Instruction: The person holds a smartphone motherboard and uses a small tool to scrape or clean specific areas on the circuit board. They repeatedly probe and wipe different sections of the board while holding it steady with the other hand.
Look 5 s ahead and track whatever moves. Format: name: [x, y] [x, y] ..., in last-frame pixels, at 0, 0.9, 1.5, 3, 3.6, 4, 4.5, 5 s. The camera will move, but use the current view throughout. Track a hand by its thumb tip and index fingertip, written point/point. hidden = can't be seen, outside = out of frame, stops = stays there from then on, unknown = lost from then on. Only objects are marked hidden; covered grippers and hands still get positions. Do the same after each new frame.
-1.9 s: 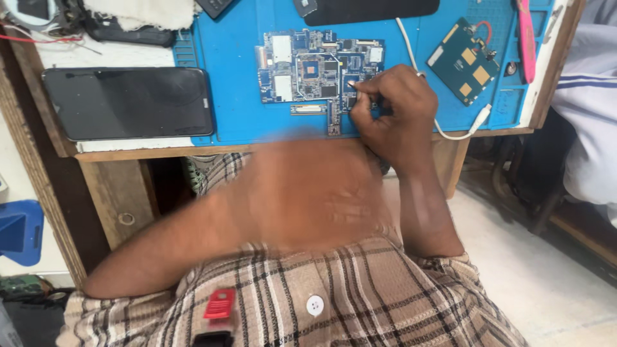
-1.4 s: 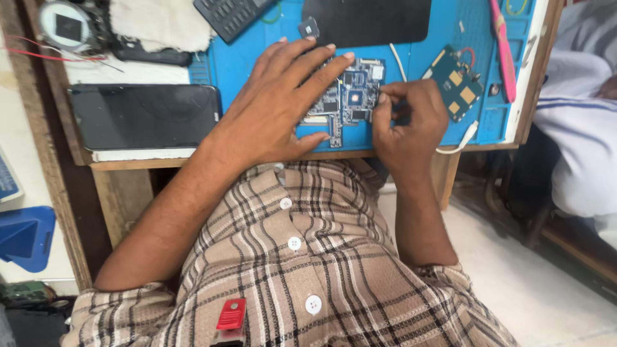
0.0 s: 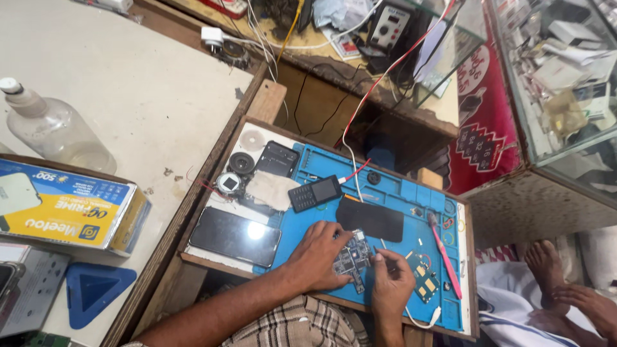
right hand: [379, 260]/[379, 254] [368, 271]/[368, 267] stops

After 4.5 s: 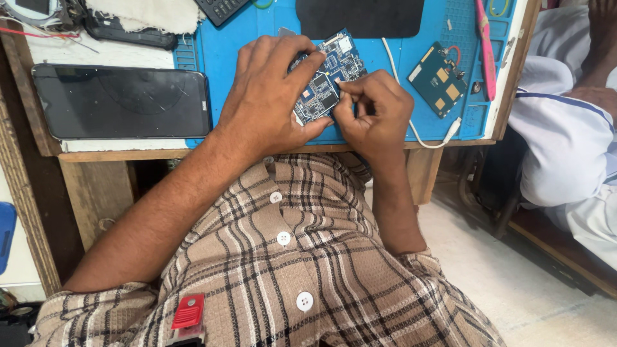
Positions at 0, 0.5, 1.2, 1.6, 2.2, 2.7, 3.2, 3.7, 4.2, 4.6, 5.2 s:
blue motherboard: [320, 76] [319, 77] [320, 75] [320, 76] [323, 79] [316, 79] [313, 74] [312, 67] stops
left hand: [323, 123]/[320, 57] [322, 123]/[319, 57] [323, 122]/[320, 56] [322, 121]/[319, 56] [321, 125]/[319, 63] [320, 122]/[314, 54] [316, 120]/[314, 51] [321, 117]/[314, 43] stops
right hand: [346, 91]/[346, 83] [347, 90]/[346, 82] [348, 90]/[351, 85] [348, 92]/[349, 87] [351, 97]/[354, 92] [344, 91]/[349, 82] [346, 82]/[349, 72] [343, 78]/[345, 68] stops

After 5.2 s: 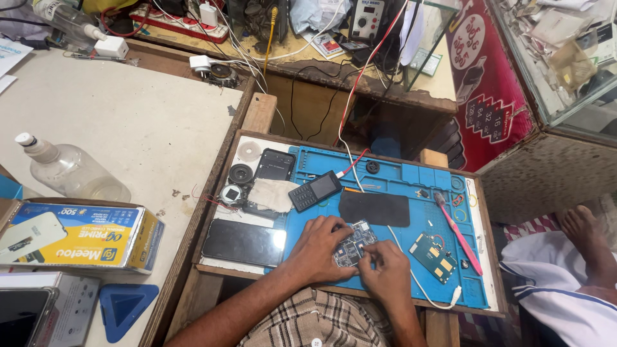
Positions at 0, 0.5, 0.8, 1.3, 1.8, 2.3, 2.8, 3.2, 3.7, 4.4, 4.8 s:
right hand: [365, 254]/[367, 248] [366, 254]/[367, 246] [372, 245]/[374, 226] [369, 246]/[368, 237] [370, 248]/[370, 241] stops

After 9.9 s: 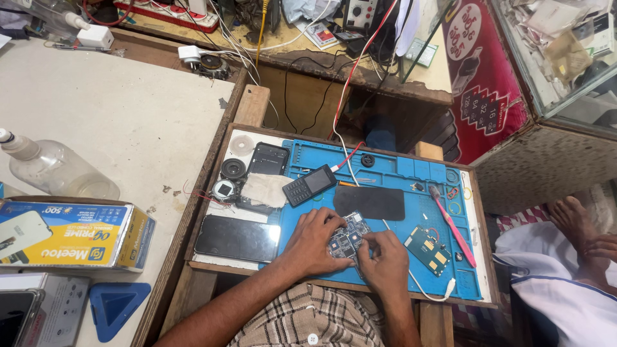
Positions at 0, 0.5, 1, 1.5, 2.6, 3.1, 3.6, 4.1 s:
left hand: [348, 265]/[342, 223] [349, 265]/[342, 224] [349, 265]/[343, 224] [351, 261]/[346, 221] [353, 272]/[346, 235] stops
right hand: [362, 243]/[365, 237] [363, 243]/[365, 237] [364, 242]/[365, 237] [369, 237]/[369, 231] [367, 254]/[368, 250] stops

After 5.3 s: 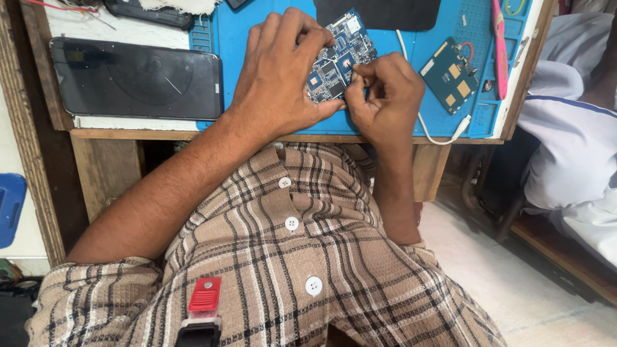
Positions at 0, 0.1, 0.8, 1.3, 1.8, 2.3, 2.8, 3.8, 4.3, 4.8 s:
blue motherboard: [333, 56] [333, 55] [332, 56] [331, 61] [324, 50] [325, 42] [320, 46] [335, 53] [330, 53] [329, 46]
pink toothbrush: [500, 40] [500, 40] [500, 40] [500, 40] [500, 40] [500, 40] [500, 40] [500, 40] [508, 20] [350, 80]
left hand: [337, 102]/[328, 44] [337, 103]/[327, 42] [336, 104]/[326, 43] [333, 106]/[324, 46] [329, 95]/[322, 30] [333, 94]/[326, 26] [326, 95]/[318, 23] [335, 99]/[326, 35] [331, 99]/[323, 30] [323, 102]/[312, 23]
right hand: [358, 76]/[360, 71] [359, 74]/[362, 69] [359, 75]/[362, 70] [357, 82]/[361, 78] [350, 66]/[354, 58] [352, 62]/[357, 56] [346, 67]/[351, 56] [386, 68]/[397, 55] [496, 52]/[510, 29] [372, 103]/[362, 81]

